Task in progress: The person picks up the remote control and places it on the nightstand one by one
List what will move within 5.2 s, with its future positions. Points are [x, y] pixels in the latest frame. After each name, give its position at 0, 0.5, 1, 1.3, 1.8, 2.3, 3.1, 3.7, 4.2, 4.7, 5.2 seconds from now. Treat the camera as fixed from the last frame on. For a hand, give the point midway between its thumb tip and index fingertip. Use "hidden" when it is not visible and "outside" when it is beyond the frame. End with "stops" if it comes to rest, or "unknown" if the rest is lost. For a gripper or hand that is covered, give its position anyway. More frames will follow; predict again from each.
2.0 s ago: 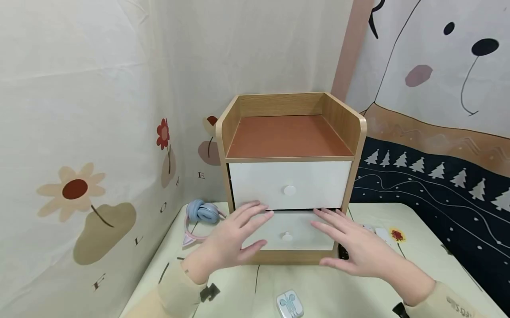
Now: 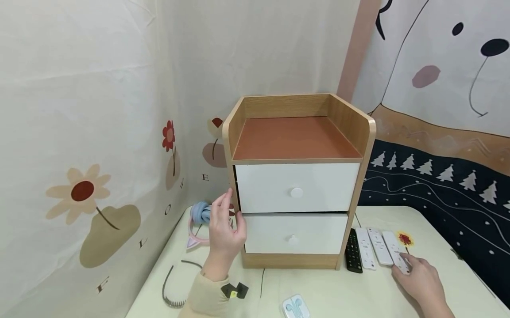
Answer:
white remote control: [395, 250] [396, 250] [398, 250] [399, 249] [393, 235] [392, 185] [341, 139] [298, 140] [287, 140] [273, 134] [262, 130]
right hand: [395, 263] [396, 265] [396, 263] [396, 260] [391, 244] [391, 201] [344, 161] [299, 153] [287, 149] [266, 142] [256, 139]

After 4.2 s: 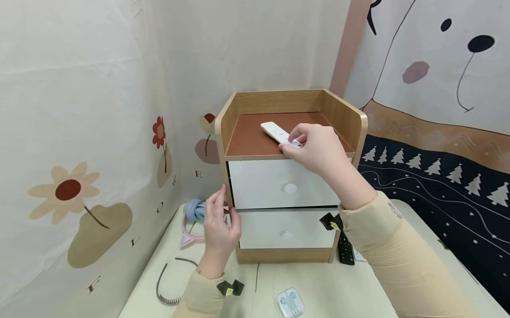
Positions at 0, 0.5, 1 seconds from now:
white remote control: [280, 135] [266, 130] [255, 126]
right hand: [280, 145] [260, 138] [249, 135]

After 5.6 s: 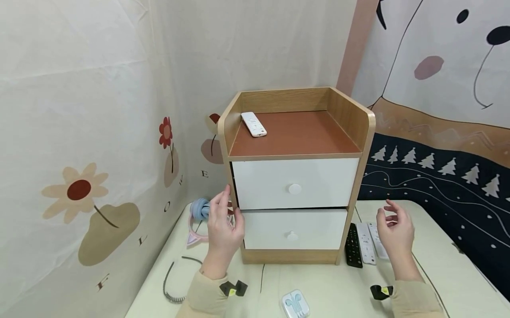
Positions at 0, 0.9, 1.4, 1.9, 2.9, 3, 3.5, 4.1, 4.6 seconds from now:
white remote control: [378, 240] [378, 240] [378, 235] [378, 236] [379, 233] [379, 232] [375, 206] [377, 160] [385, 115]
right hand: [380, 205] [376, 225] [375, 232] [373, 237] [375, 236] [375, 233] [371, 207] [369, 155] [380, 112]

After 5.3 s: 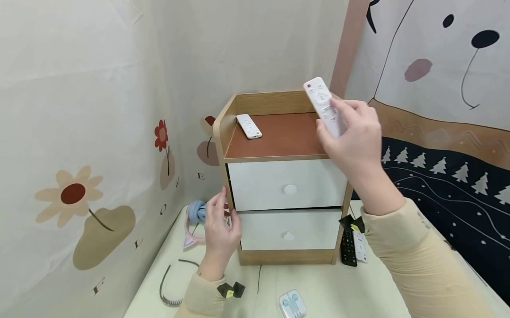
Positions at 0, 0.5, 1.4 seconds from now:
white remote control: [324, 107] [297, 125] [278, 130]
right hand: [321, 110] [292, 127] [275, 133]

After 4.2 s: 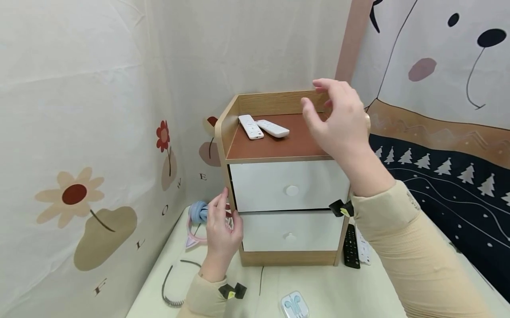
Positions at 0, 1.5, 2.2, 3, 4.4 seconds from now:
white remote control: [363, 248] [363, 248] [363, 248] [363, 248] [362, 237]
right hand: [304, 91] [367, 163] [364, 202] [364, 228] [360, 242]

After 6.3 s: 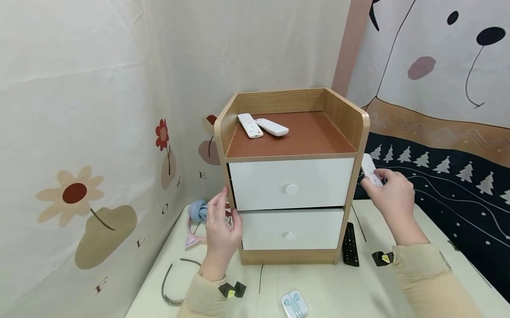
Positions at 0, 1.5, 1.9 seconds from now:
white remote control: [371, 172] [385, 92] [350, 91]
right hand: [366, 176] [382, 97] [348, 97]

